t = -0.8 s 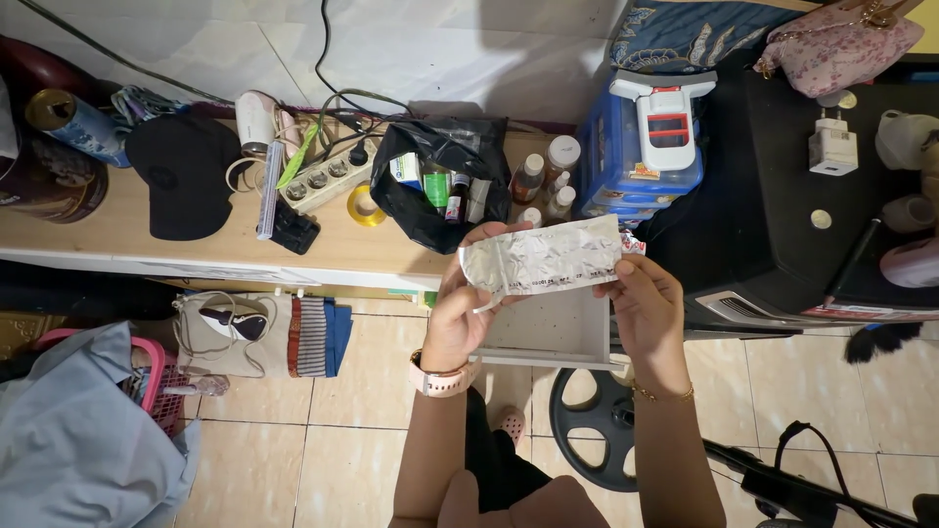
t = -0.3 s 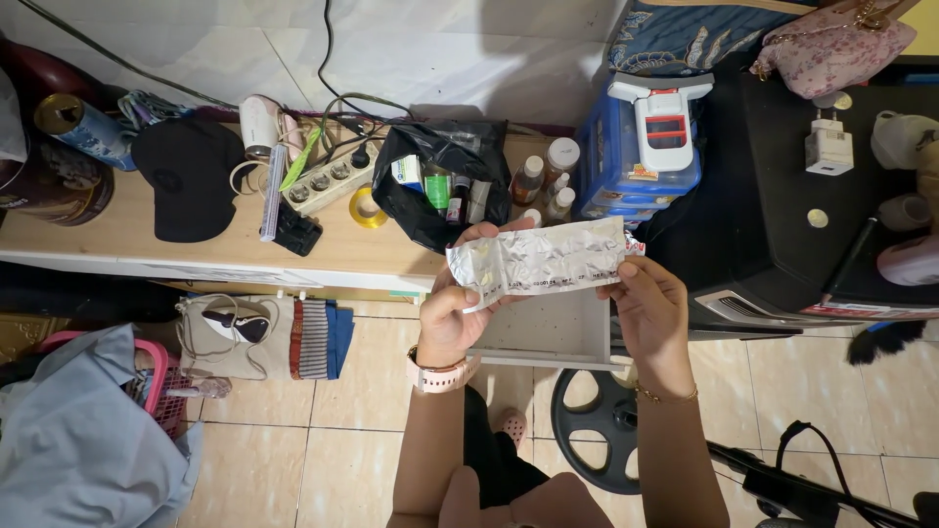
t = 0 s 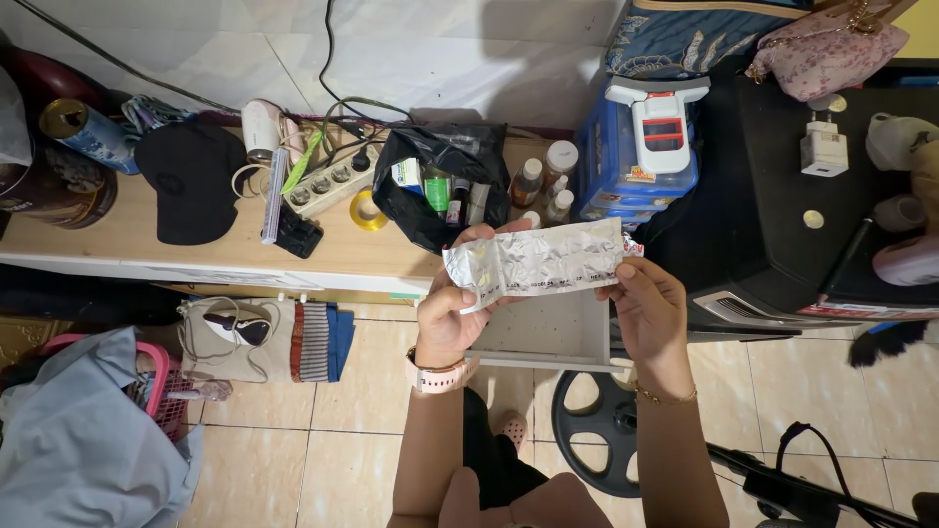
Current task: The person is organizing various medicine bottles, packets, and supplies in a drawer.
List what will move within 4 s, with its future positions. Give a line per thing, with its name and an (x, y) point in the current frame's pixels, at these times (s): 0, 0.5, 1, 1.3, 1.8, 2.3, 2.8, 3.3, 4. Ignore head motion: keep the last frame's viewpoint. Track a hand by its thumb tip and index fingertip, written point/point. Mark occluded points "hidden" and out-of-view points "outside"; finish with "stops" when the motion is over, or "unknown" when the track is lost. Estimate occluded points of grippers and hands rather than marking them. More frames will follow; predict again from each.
silver foil medicine strip: (537, 261) (537, 262) (531, 257) (507, 243) (497, 223) (520, 192) (504, 203) (439, 225) (417, 231)
left hand: (467, 296)/(493, 228) (466, 298)/(493, 231) (458, 289)/(488, 223) (430, 273)/(459, 206) (414, 254)/(447, 184) (433, 230)/(465, 153) (427, 253)/(443, 179) (394, 302)/(377, 229) (381, 309)/(355, 241)
right hand: (632, 270)/(614, 268) (633, 269)/(614, 268) (626, 264)/(608, 264) (602, 254)/(593, 251) (593, 234)/(589, 233) (614, 197)/(611, 197) (588, 193)/(588, 188) (509, 182)/(504, 180) (480, 182)/(478, 182)

